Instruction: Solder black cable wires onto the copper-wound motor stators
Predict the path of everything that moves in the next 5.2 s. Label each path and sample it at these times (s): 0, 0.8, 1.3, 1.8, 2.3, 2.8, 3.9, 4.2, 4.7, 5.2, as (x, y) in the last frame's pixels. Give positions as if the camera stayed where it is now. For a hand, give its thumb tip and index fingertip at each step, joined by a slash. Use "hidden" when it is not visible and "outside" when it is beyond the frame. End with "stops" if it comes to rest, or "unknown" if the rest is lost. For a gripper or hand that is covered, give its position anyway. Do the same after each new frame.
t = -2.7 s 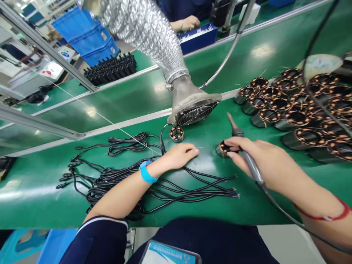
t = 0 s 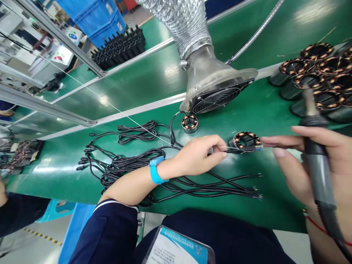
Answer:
soldering iron: (318, 161) (296, 160) (278, 159) (292, 162) (306, 166) (300, 163) (301, 165) (305, 162) (291, 165) (271, 152)
black power cable: (215, 150) (218, 158) (222, 162) (213, 143) (217, 141) stops
thin solder wire: (140, 126) (138, 126) (139, 125) (138, 128) (144, 130) (146, 132) (148, 132) (149, 132) (148, 131) (144, 130)
left hand: (226, 155)/(221, 155) (232, 151)/(224, 155) (239, 160)/(228, 168) (224, 140)/(223, 142) (226, 137)/(223, 140) (225, 137)/(223, 140) (227, 136)/(223, 139) (226, 136)/(223, 139) (226, 135)/(223, 138) (229, 138)/(225, 140)
right hand: (266, 149)/(281, 125) (248, 152)/(266, 133) (239, 158)/(254, 139) unknown

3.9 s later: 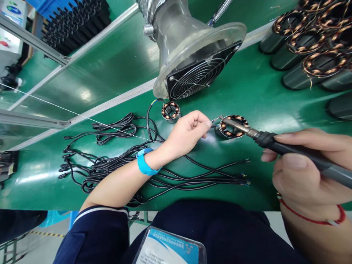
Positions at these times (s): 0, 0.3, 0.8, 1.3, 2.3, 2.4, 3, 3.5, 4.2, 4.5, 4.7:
soldering iron: (297, 153) (302, 148) (285, 153) (261, 138) (306, 180) (304, 181) (299, 180) (301, 176) (275, 150) (262, 141) (251, 144)
black power cable: (201, 128) (202, 128) (201, 128) (201, 130) (200, 136) stops
thin solder wire: (118, 130) (119, 130) (117, 129) (111, 129) (117, 129) (119, 131) (121, 131) (122, 132) (119, 130) (115, 128) (114, 126)
left hand: (212, 122)/(207, 127) (211, 122)/(207, 127) (211, 122)/(207, 126) (213, 125)/(209, 128) (212, 134)/(207, 137) (212, 134)/(207, 137) (213, 132)/(208, 135) (213, 131)/(208, 134) (213, 130)/(208, 133) (215, 131)/(209, 134) (214, 130)/(211, 134)
right hand: (270, 149)/(276, 131) (276, 147)/(286, 127) (244, 147)/(266, 124) (229, 131)/(232, 103) (268, 169)/(280, 152) (268, 170)/(278, 154) (265, 168)/(277, 154) (266, 168)/(274, 153) (239, 137)/(243, 106) (231, 133)/(239, 107) (227, 135)/(230, 112)

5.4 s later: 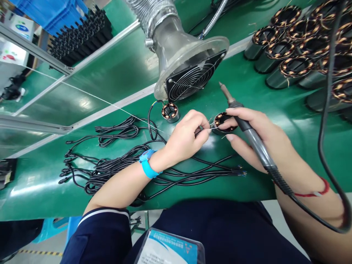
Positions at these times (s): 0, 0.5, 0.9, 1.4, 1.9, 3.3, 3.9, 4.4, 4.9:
soldering iron: (251, 136) (255, 130) (269, 147) (288, 170) (291, 167) (242, 130) (240, 130) (238, 132) (269, 121)
copper-wound motor stator: (224, 122) (224, 122) (227, 122) (227, 122) (227, 122) (223, 131) (222, 134) (222, 134) (187, 129)
black power cable: (199, 131) (200, 130) (202, 131) (202, 130) (203, 130) (192, 131) (193, 133) (197, 137) (159, 125)
thin solder wire: (124, 111) (126, 114) (130, 121) (134, 124) (135, 123) (118, 129) (118, 131) (118, 131) (86, 125)
left hand: (208, 129)/(207, 134) (210, 128)/(207, 131) (212, 130)/(210, 134) (211, 130)/(210, 134) (211, 130)/(210, 133) (206, 126)/(200, 130) (212, 130)/(202, 131) (212, 128)/(211, 139) (172, 120)/(172, 126)
right hand: (225, 134)/(221, 111) (229, 128)/(234, 100) unknown

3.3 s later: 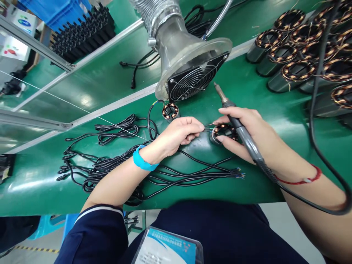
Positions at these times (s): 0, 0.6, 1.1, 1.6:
soldering iron: (242, 132) (240, 132) (238, 134) (270, 124)
copper-wound motor stator: (223, 133) (222, 136) (222, 136) (187, 129)
black power cable: (193, 132) (193, 133) (197, 137) (159, 124)
thin solder wire: (118, 128) (118, 130) (118, 129) (86, 122)
left hand: (206, 127)/(200, 131) (213, 131)/(202, 132) (212, 129)/(210, 140) (173, 120)/(172, 126)
right hand: (217, 135)/(215, 110) (216, 136)/(216, 111) (218, 133)/(214, 116) (239, 121)/(239, 101)

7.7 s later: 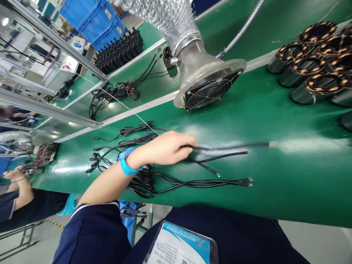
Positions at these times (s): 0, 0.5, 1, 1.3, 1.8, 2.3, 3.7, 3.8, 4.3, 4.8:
soldering iron: hidden hidden hidden (330, 94) (245, 143) (236, 148) (281, 137) (308, 139) (322, 150) (260, 154)
copper-wound motor stator: hidden hidden outside (310, 90) (218, 140) (221, 144) (232, 133) stops
black power cable: (193, 147) (197, 160) (207, 162) (195, 160) (197, 160) (197, 160) (210, 159) (211, 155) (218, 151) (209, 155)
thin solder wire: (135, 115) (134, 121) (134, 121) (127, 118) (121, 120) (124, 121) (141, 110) (140, 117) (136, 124) (131, 121)
left hand: (190, 151)/(193, 153) (199, 166)/(198, 165) (208, 165)/(205, 162) (203, 147)/(206, 154) (210, 143)/(208, 148) (218, 132)/(213, 141) (218, 165)/(214, 165) (220, 159)/(213, 159) (225, 150)/(212, 149) (225, 145)/(215, 154)

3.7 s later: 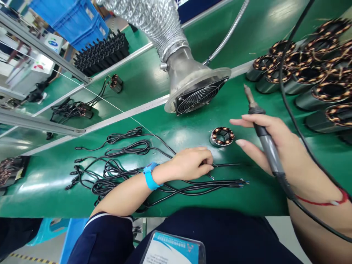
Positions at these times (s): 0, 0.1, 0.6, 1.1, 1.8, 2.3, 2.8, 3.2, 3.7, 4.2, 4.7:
soldering iron: (266, 141) (289, 142) (303, 152) (251, 158) (266, 154) (257, 168) (253, 166) (252, 167) (252, 162) (251, 158) (251, 153)
black power cable: (203, 164) (204, 161) (211, 157) (203, 161) (190, 138) (191, 134) (191, 134) (191, 133) (192, 133) (192, 133) (194, 138)
thin solder wire: (129, 117) (129, 124) (124, 133) (119, 129) (119, 135) (127, 131) (128, 130) stops
left hand: (211, 169)/(207, 169) (213, 164)/(206, 164) (218, 155)/(205, 154) (217, 151)/(208, 159) (201, 136)/(199, 139) (202, 133)/(202, 137) (202, 132)/(202, 137) (203, 132)/(202, 137) (203, 131)/(203, 136) (204, 131)/(203, 136) (207, 135)/(204, 139)
right hand: (236, 141)/(239, 118) (249, 137)/(256, 116) (251, 145)/(265, 124) (217, 154)/(226, 131) (238, 149)/(243, 126) (237, 161)/(238, 149) (235, 162)/(236, 148) (234, 161)/(232, 150) unknown

